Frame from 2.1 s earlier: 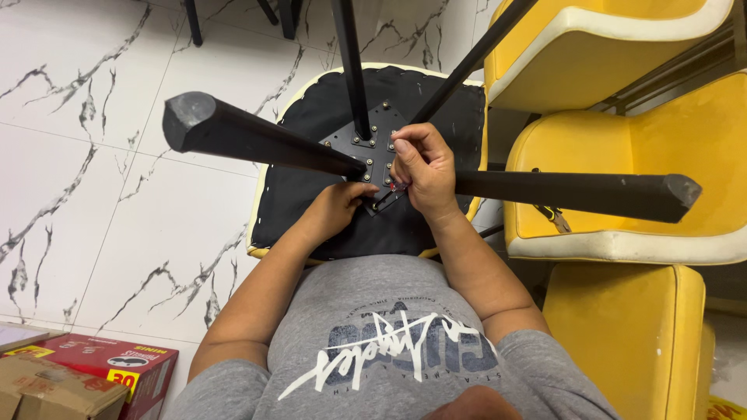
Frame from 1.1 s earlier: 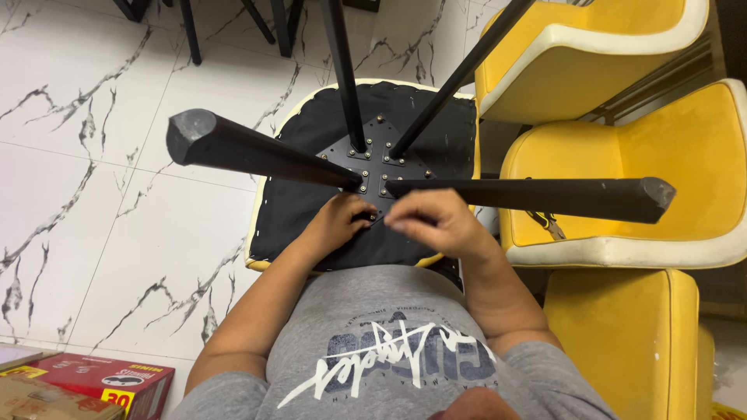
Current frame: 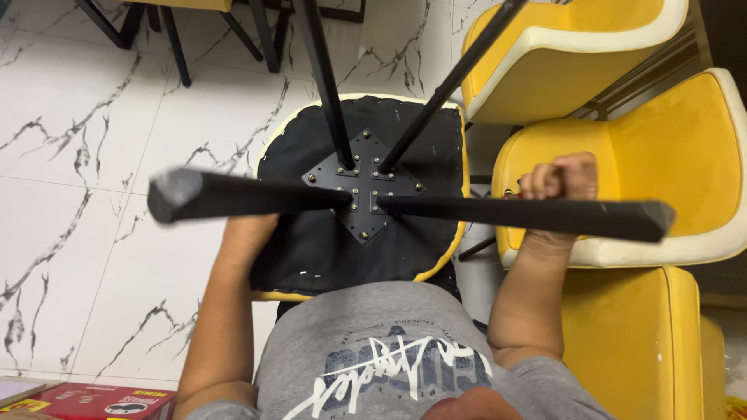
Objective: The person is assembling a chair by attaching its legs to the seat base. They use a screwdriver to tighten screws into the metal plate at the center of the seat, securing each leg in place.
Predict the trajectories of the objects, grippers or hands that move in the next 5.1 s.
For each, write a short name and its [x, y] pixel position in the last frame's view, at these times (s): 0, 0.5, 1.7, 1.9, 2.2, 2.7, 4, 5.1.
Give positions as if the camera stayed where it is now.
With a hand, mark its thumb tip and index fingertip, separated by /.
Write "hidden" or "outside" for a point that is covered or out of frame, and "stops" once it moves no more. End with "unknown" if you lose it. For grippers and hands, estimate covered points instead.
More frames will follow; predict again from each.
yellow chair with black underside and four black legs: [364, 187] [348, 181] stops
black and yellow pliers: [523, 224] [523, 224] [503, 168] [513, 142] [458, 101] [378, 96] [390, 97] [382, 85]
left hand: [284, 194]/[282, 191] [299, 185]/[299, 177] [303, 176]/[301, 170] [312, 165]/[312, 159] [342, 145]/[349, 139] [359, 153]/[369, 142] [375, 156]/[379, 142] [371, 156]/[373, 146]
right hand: [572, 164]/[564, 171] [422, 177]/[418, 171] [501, 181]/[506, 165] [510, 145]/[516, 138] [466, 115]/[472, 95] [395, 133]/[384, 119] [400, 140]/[391, 136] [400, 124]/[369, 105]

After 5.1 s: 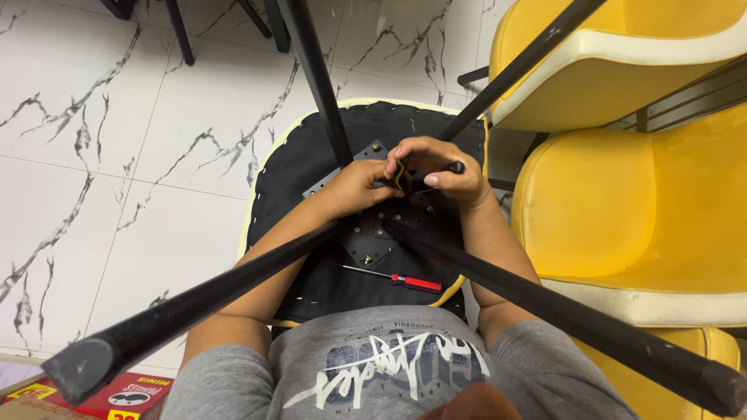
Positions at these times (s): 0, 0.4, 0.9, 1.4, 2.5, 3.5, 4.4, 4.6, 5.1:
black and yellow pliers: [416, 177] [419, 178] [416, 180] [409, 188] [410, 166] [405, 170] [406, 176] [401, 174] [407, 176]
right hand: [434, 181]/[399, 154] [435, 182]/[407, 150] [436, 190]/[401, 166] [428, 205]/[400, 173] [429, 171]/[397, 158] [425, 177]/[393, 165] [422, 171]/[396, 151] [421, 176]/[388, 158] [425, 173]/[398, 150]

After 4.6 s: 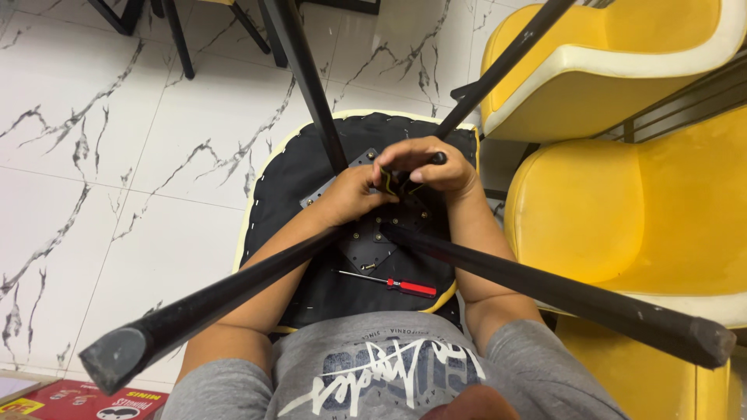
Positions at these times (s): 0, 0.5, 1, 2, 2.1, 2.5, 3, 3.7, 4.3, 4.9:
right hand: [420, 179]/[388, 162] [424, 176]/[398, 154] [423, 186]/[399, 161] [419, 180]/[387, 161] [425, 192]/[399, 169] [405, 170]/[376, 154] [413, 177]/[387, 157] [411, 172]/[380, 153] [413, 169]/[384, 149] [414, 176]/[397, 158]

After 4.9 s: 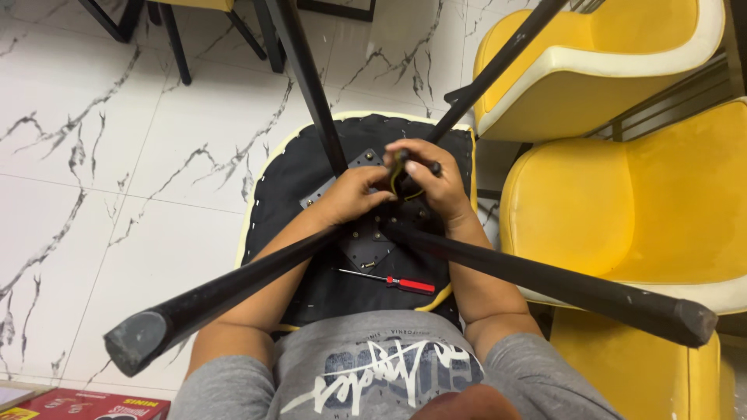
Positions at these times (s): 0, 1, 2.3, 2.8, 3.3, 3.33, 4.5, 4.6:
black and yellow pliers: [407, 176] [389, 166] [383, 169] [392, 176] [398, 174] [398, 174] [390, 166] [389, 164]
left hand: [394, 199]/[395, 184] [374, 188]/[376, 170] [371, 189]/[375, 178] [375, 188]/[379, 174] [387, 184]/[390, 170] [387, 184]/[389, 170] [380, 187]/[382, 172] [378, 185]/[382, 167]
right hand: [411, 170]/[395, 152] [390, 171]/[377, 130] [397, 177]/[367, 135] [409, 172]/[387, 139] [416, 166]/[406, 129] [415, 166]/[405, 128] [399, 159]/[382, 137] [395, 155]/[378, 140]

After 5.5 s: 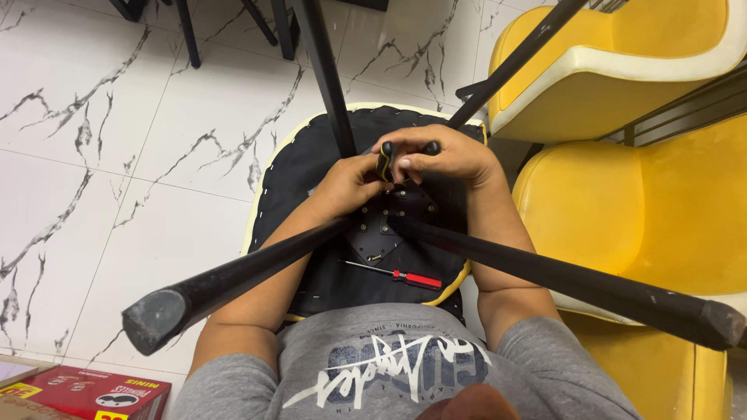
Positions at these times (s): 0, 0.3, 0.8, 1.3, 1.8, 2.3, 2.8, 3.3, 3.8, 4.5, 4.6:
right hand: [403, 164]/[379, 149] [406, 163]/[381, 155] [395, 161]/[374, 151] [414, 167]/[385, 148] [425, 183]/[385, 144] [426, 168]/[397, 144] [420, 159]/[382, 148] [418, 160]/[398, 145] [413, 149]/[396, 137] [415, 161]/[393, 145] [414, 167]/[390, 152]

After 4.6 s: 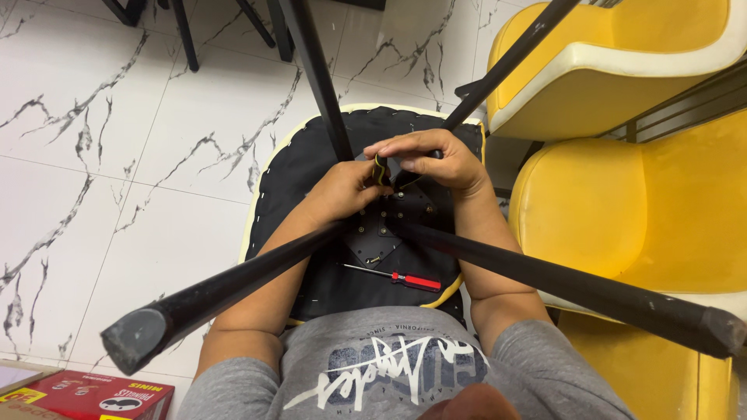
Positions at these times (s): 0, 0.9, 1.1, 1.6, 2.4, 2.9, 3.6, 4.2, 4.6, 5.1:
black and yellow pliers: [393, 170] [400, 184] [406, 187] [387, 171] [385, 167] [390, 167] [414, 179] [406, 175] [393, 163] [387, 164]
left hand: [386, 192]/[384, 180] [386, 193]/[393, 178] [394, 195]/[400, 174] [386, 189]/[381, 178] [385, 190]/[379, 179] [386, 190]/[385, 176] [397, 190]/[398, 175] [394, 187]/[394, 169] [389, 185]/[387, 169] [385, 189]/[383, 173]
right hand: [408, 170]/[383, 155] [421, 193]/[399, 166] [426, 192]/[410, 161] [402, 167]/[373, 153] [408, 165]/[383, 165] [409, 161]/[378, 143] [438, 179]/[414, 159] [426, 171]/[403, 144] [395, 143]/[377, 143] [394, 143]/[371, 140]

